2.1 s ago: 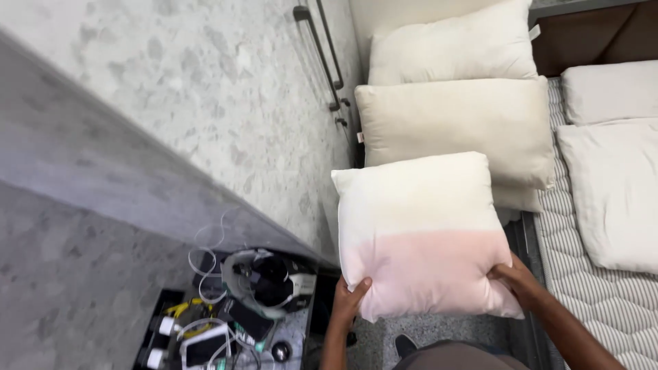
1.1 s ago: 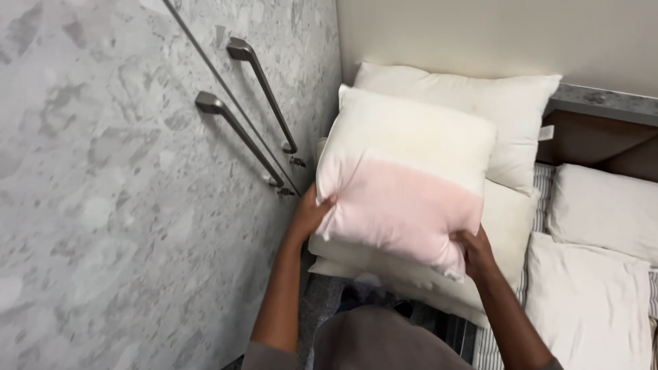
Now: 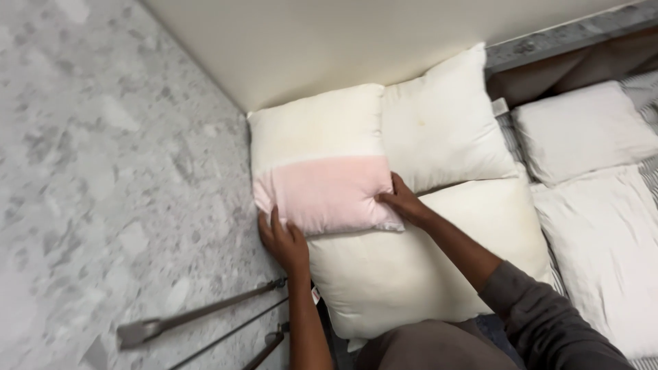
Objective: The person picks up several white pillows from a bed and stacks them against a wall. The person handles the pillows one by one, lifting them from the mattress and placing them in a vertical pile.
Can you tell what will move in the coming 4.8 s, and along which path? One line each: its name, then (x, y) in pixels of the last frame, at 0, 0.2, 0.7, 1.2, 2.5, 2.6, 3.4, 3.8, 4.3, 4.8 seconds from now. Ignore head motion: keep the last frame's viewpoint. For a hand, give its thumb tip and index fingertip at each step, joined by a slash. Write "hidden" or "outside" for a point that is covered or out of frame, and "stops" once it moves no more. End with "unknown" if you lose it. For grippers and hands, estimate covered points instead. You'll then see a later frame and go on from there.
pink and cream square pillow: (322, 161) (322, 180) (322, 180) (322, 180) hidden hidden hidden hidden hidden hidden
left hand: (290, 224)/(276, 208) (307, 243)/(293, 227) (420, 293)/(427, 280) (425, 333)/(424, 330) outside outside outside outside outside outside
right hand: (381, 196)/(383, 172) (411, 214)/(414, 191) (521, 322)/(513, 309) outside outside outside outside outside outside outside

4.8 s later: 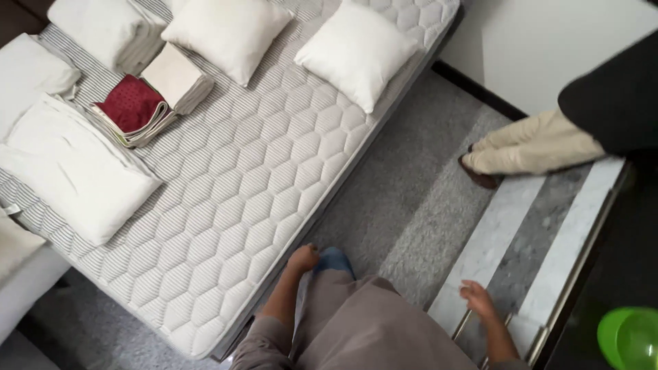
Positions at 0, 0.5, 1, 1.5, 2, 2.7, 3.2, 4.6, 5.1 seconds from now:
white square pillow: (356, 53) (356, 53) (356, 53) (379, 58) (391, 63) (378, 88) (342, 134) outside outside
left hand: (317, 254)/(316, 248) (351, 192)/(348, 185) (380, 94)/(367, 103) (359, 70)/(359, 83) (372, 54)/(374, 81) (374, 91)/(362, 109) (379, 173)/(349, 192) outside outside
right hand: (461, 286)/(460, 277) (467, 184)/(463, 177) (452, 63)/(447, 61) (416, 26)/(416, 22) (416, 12)/(421, 27) (403, 22)/(396, 47) (359, 66)/(345, 77) outside outside

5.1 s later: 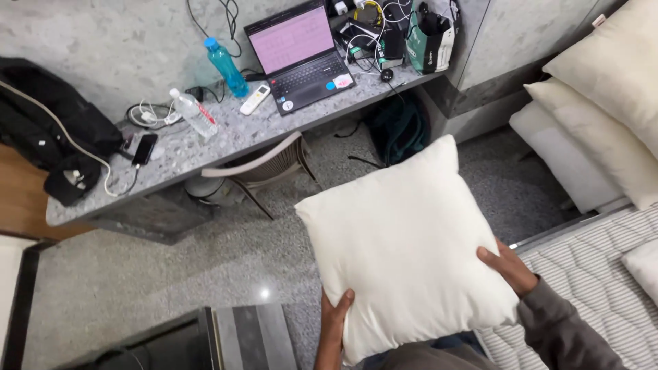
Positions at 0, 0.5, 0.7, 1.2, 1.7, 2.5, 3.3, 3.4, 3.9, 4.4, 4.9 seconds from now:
white square pillow: (403, 252) (397, 216) (417, 185) (501, 159) (549, 129) outside outside outside outside outside outside
left hand: (353, 294)/(339, 274) (352, 218)/(340, 210) (377, 167)/(366, 162) (469, 96)/(459, 88) (521, 48)/(525, 50) (656, 12)/outside outside outside outside outside (630, 123)/(630, 134)
right hand: (480, 251)/(474, 234) (467, 188)/(460, 183) (492, 149)/(481, 151) (590, 128)/(582, 141) (640, 87)/(625, 108) outside outside outside outside (617, 150)/(630, 165) (542, 226)/(537, 234)

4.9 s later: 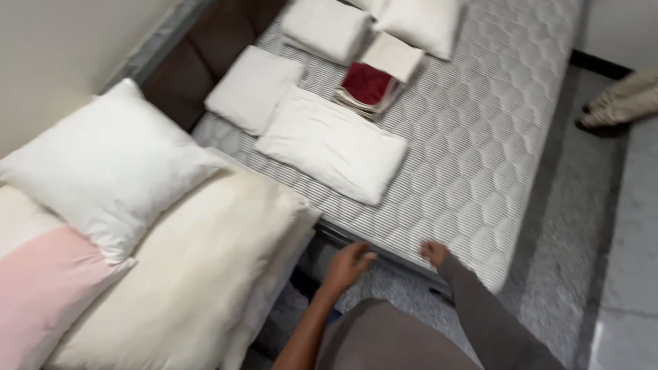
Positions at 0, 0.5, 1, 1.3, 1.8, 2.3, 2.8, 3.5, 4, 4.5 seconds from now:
left hand: (373, 258)/(366, 248) (590, 329)/(599, 325) outside/(653, 260) outside (541, 328)/(541, 317) (590, 280)/(585, 281) (543, 242)/(531, 239) (538, 122)/(531, 121) (557, 121)/(548, 122) (524, 88)/(513, 95)
right hand: (418, 246)/(417, 244) (596, 145)/(591, 143) (649, 138)/(641, 137) (614, 112)/(608, 112) (589, 289)/(576, 278) (632, 242)/(628, 249) (628, 195)/(616, 193) (633, 131)/(624, 134) (613, 54)/(605, 56) (565, 26)/(555, 29)

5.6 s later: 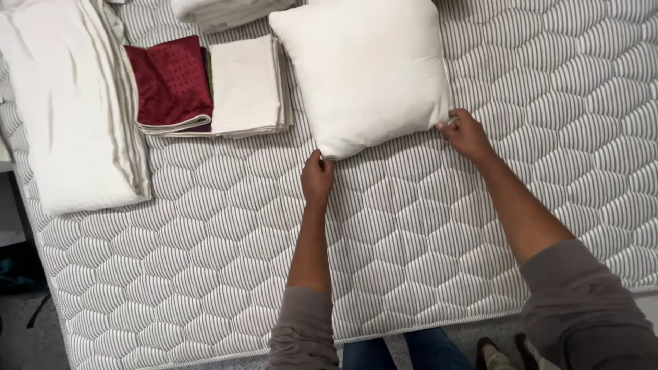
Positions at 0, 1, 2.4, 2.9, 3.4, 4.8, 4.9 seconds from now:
off-white square pillow: (367, 72) (429, 224) outside outside outside outside outside
left hand: (326, 159)/(322, 151) (378, 204)/(356, 195) outside outside outside outside outside
right hand: (437, 125)/(449, 114) (460, 308)/(460, 305) outside outside outside outside outside

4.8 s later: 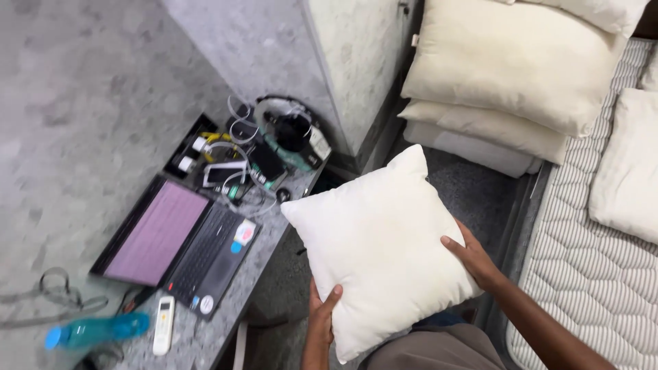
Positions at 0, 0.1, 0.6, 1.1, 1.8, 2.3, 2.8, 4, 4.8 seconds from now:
off-white square pillow: (382, 252) (384, 230) (438, 129) (472, 61) outside outside outside stops
left hand: (341, 287)/(325, 269) (344, 256)/(331, 242) (393, 130)/(384, 124) (424, 56)/(417, 51) outside outside outside (421, 88)/(417, 93) (380, 148)/(385, 139)
right hand: (442, 238)/(451, 219) (445, 216)/(454, 201) (496, 127)/(505, 129) (516, 67)/(534, 73) outside outside outside (455, 156)/(455, 164) (465, 202)/(467, 205)

